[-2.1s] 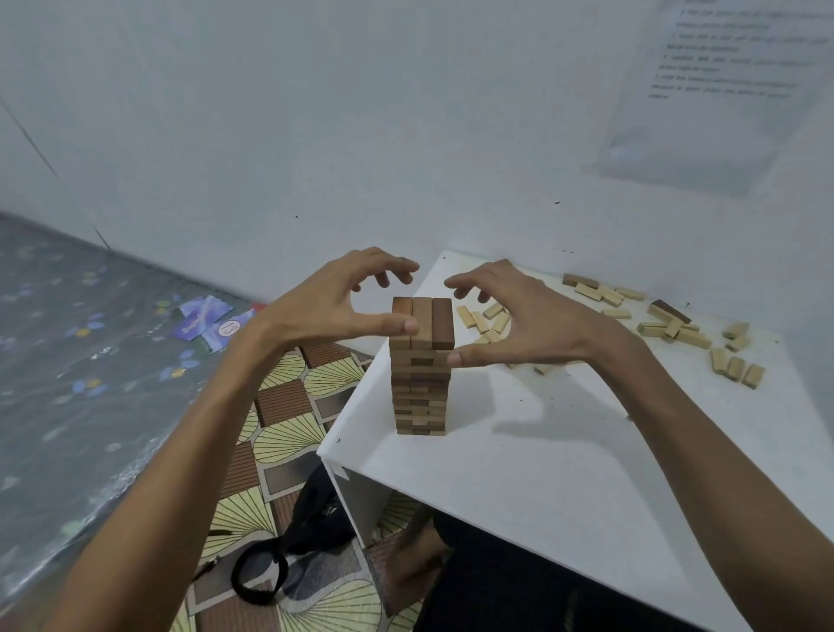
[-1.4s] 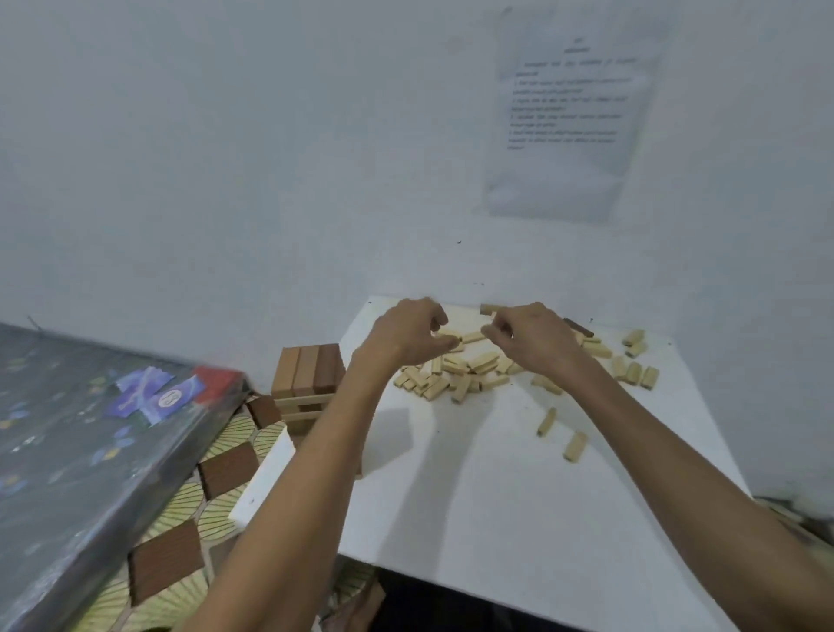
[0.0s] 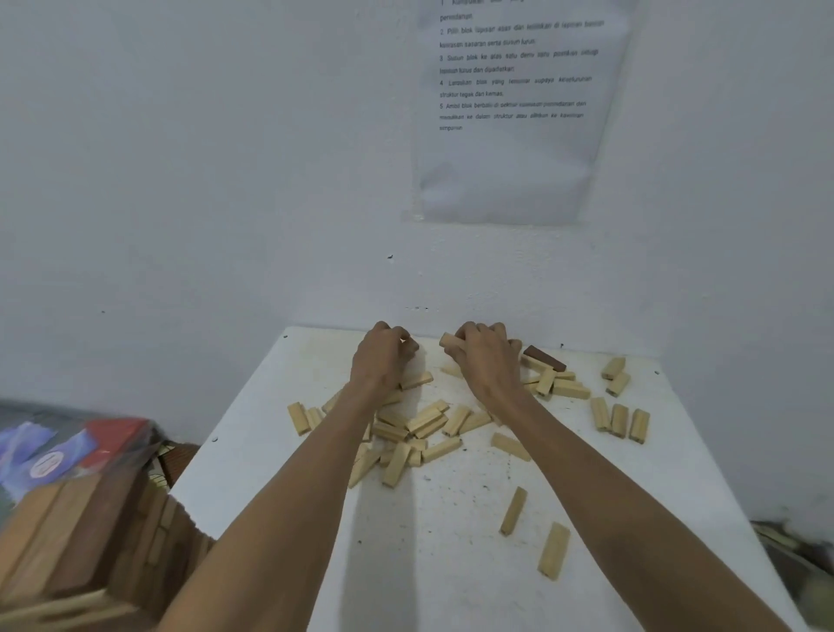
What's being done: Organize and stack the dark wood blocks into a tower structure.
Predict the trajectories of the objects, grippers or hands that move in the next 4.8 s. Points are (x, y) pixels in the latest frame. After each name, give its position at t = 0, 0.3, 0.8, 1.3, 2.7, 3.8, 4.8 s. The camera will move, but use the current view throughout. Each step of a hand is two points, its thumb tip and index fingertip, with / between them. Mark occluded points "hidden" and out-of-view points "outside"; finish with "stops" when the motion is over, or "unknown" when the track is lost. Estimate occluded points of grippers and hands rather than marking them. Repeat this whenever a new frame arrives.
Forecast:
dark brown wood block: (545, 358) (540, 357) (532, 356) (528, 367) (480, 516) outside outside
tan brown wood block: (453, 343) (533, 360) (530, 367) (523, 375) (502, 520) outside outside
medium brown wood block: (407, 344) (481, 354) (485, 365) (491, 372) (425, 501) outside outside
left hand: (411, 341)/(407, 340) (483, 348)/(479, 349) (487, 360)/(481, 362) (496, 365)/(489, 363) (430, 515)/(437, 491) outside/(442, 559) outside/(477, 606)
right hand: (451, 343)/(461, 341) (548, 353)/(556, 353) (530, 362)/(550, 369) (530, 364)/(553, 375) (497, 536)/(498, 532) outside/(511, 605) outside/(475, 577)

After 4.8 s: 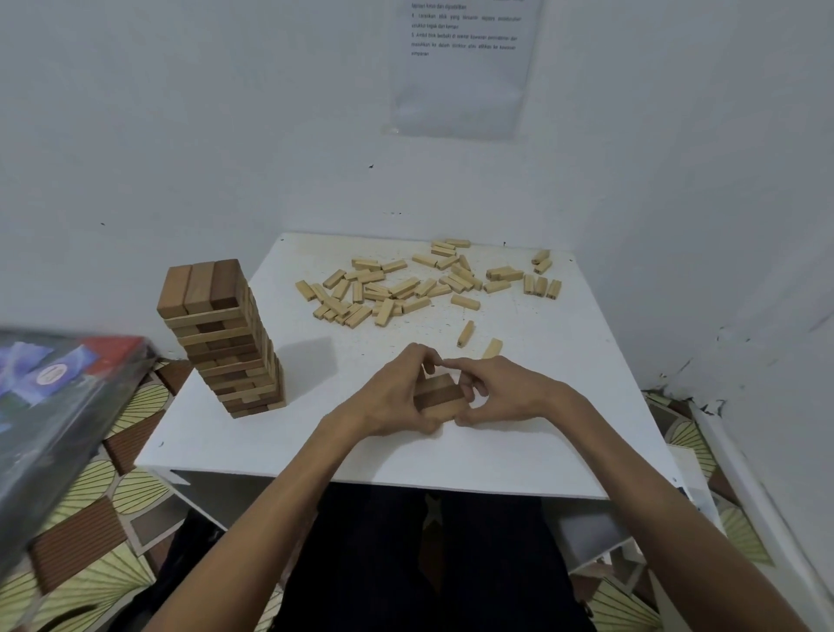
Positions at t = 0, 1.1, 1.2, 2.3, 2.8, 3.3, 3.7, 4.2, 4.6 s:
dark brown wood block: (438, 396) (440, 405) (440, 405) (440, 405) (438, 404) (436, 339) (367, 272) (228, 255) (203, 264)
tan brown wood block: (444, 410) (441, 421) (440, 419) (440, 419) (438, 419) (438, 358) (364, 288) (213, 266) (187, 275)
medium brown wood block: (434, 383) (440, 389) (440, 389) (439, 388) (439, 388) (437, 322) (361, 250) (215, 234) (189, 245)
left hand: (442, 425)/(441, 364) (432, 425)/(423, 391) (432, 424)/(423, 392) (426, 428)/(424, 378) (426, 428)/(422, 387) (416, 369)/(412, 319) (337, 300)/(337, 249) (180, 279)/(194, 241) (155, 286)/(168, 252)
right hand: (455, 416)/(439, 359) (448, 429)/(448, 383) (447, 428)/(448, 383) (448, 430)/(449, 383) (457, 432)/(458, 387) (461, 374)/(460, 318) (393, 302)/(392, 244) (240, 274)/(244, 226) (208, 281)/(217, 237)

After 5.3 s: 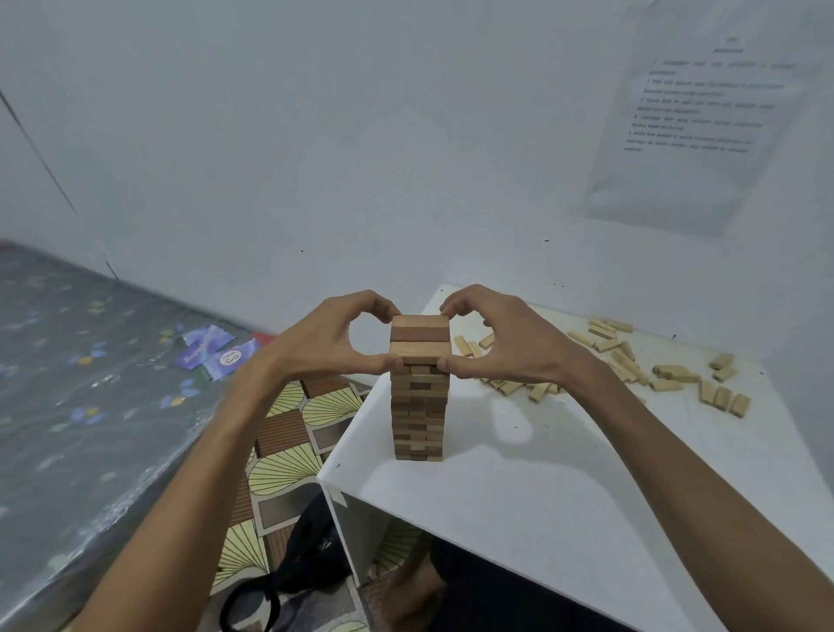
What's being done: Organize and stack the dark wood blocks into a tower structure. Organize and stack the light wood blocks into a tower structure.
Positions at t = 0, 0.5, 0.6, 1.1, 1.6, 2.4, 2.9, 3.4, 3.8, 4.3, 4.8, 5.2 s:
light wood block: (631, 438) (631, 438) (631, 438) (631, 438) (631, 438) (631, 438) (632, 434) (632, 430) (623, 457) (612, 467) (582, 436) (583, 448)
light wood block: (662, 465) (662, 465) (662, 465) (662, 465) (662, 465) (662, 465) (664, 462) (666, 458) (654, 472) (629, 476) (594, 446) (593, 458)
light wood block: (625, 395) (625, 395) (625, 395) (625, 395) (625, 395) (625, 395) (625, 395) (625, 395) (625, 395) (625, 395) (626, 401) (616, 481)
left hand: (399, 356)/(398, 320) (400, 358)/(400, 324) (399, 359)/(400, 323) (399, 359)/(399, 324) (400, 359)/(399, 325) (464, 335)/(460, 296) (594, 441)/(584, 412) (651, 443)/(629, 410) (631, 440)/(623, 455) (634, 482)/(614, 459) (607, 449)/(583, 428) (614, 472)/(578, 447)
right hand: (441, 359)/(442, 318) (440, 362)/(444, 321) (440, 361)/(444, 322) (438, 361)/(442, 321) (440, 362)/(442, 322) (498, 340)/(495, 314) (629, 430)/(637, 435) (654, 467)/(668, 450) (635, 483)/(653, 454) (667, 472)/(655, 445) (643, 411)/(645, 409) (646, 492)/(637, 474)

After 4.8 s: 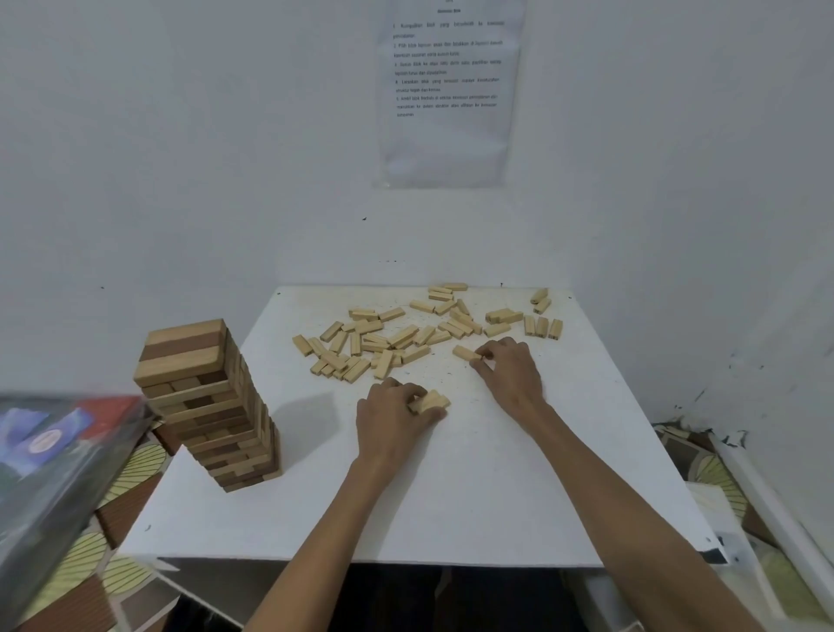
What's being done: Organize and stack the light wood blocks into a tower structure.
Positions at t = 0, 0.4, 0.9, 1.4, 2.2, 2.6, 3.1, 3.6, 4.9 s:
light wood block: (426, 400) (424, 412) (428, 414) (433, 417) (448, 426) (476, 447) (536, 462) (545, 465) (612, 469)
light wood block: (437, 405) (433, 418) (437, 422) (441, 425) (449, 437) (482, 457) (549, 468) (559, 470) (626, 476)
light wood block: (467, 354) (466, 432) (451, 431) (448, 429) (452, 445) (488, 464) (561, 475) (572, 480) (640, 483)
left hand: (445, 404)/(426, 392) (450, 424)/(419, 412) (465, 451)/(428, 404) (451, 439)/(430, 405) (449, 455)/(444, 420) (491, 484)/(463, 454) (569, 491)/(528, 436) (558, 499)/(553, 445) (626, 499)/(627, 457)
right hand: (476, 358)/(479, 356) (485, 433)/(477, 419) (464, 430)/(456, 418) (456, 436)/(446, 395) (463, 454)/(453, 426) (495, 469)/(477, 427) (571, 509)/(568, 446) (576, 505)/(563, 452) (631, 501)/(632, 464)

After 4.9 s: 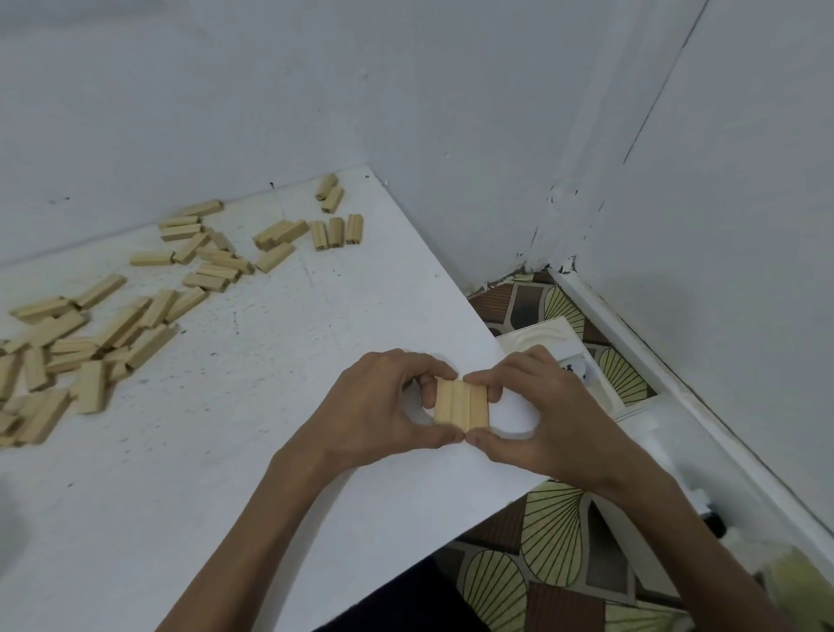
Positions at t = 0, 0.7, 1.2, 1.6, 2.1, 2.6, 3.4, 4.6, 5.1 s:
light wood block: (91, 386) (91, 386) (91, 386) (91, 386) (91, 386) (95, 384) (94, 378) (193, 492) (199, 493)
pair of light wood blocks: hidden hidden hidden hidden hidden (144, 340) (147, 315) (268, 478) (222, 496)
left hand: (465, 436)/(458, 378) (456, 440)/(454, 367) (452, 436)/(455, 368) (448, 438)/(451, 368) (317, 412)/(306, 357) (121, 389)/(74, 367) (90, 385)/(78, 381) (218, 518)/(195, 449) (216, 521)/(202, 465)
right hand: (470, 438)/(466, 384) (475, 447)/(473, 371) (481, 441)/(473, 370) (477, 453)/(473, 373) (372, 427)/(378, 338) (180, 355)/(157, 326) (166, 319)/(141, 287) (260, 490)/(235, 446) (252, 495)/(203, 463)

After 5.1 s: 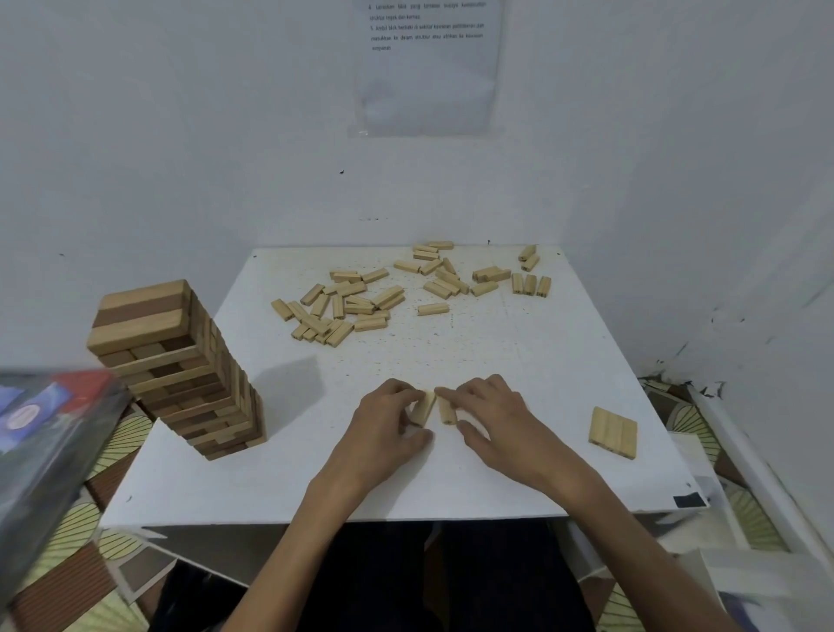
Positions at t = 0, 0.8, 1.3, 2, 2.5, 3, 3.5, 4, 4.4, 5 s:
light wood block: (422, 408) (451, 415) (459, 427) (459, 426) (460, 426) (460, 425) (470, 419) (568, 401) (627, 406) (627, 409)
pair of light wood blocks: (448, 409) (466, 423) (460, 447) (460, 446) (460, 447) (460, 446) (470, 440) (564, 423) (619, 427) (619, 429)
left hand: (430, 428)/(427, 393) (475, 440)/(460, 391) (457, 460)/(445, 404) (454, 454)/(452, 410) (456, 461)/(453, 417) (454, 459)/(454, 417) (462, 460)/(460, 414) (549, 437)/(553, 395) (601, 437)/(608, 397) (603, 439)/(609, 400)
right hand: (459, 420)/(437, 388) (475, 434)/(463, 392) (474, 458)/(464, 419) (473, 460)/(467, 422) (472, 459)/(467, 421) (472, 459)/(466, 418) (481, 457)/(479, 416) (571, 448)/(574, 399) (624, 454)/(630, 407) (624, 456)/(632, 416)

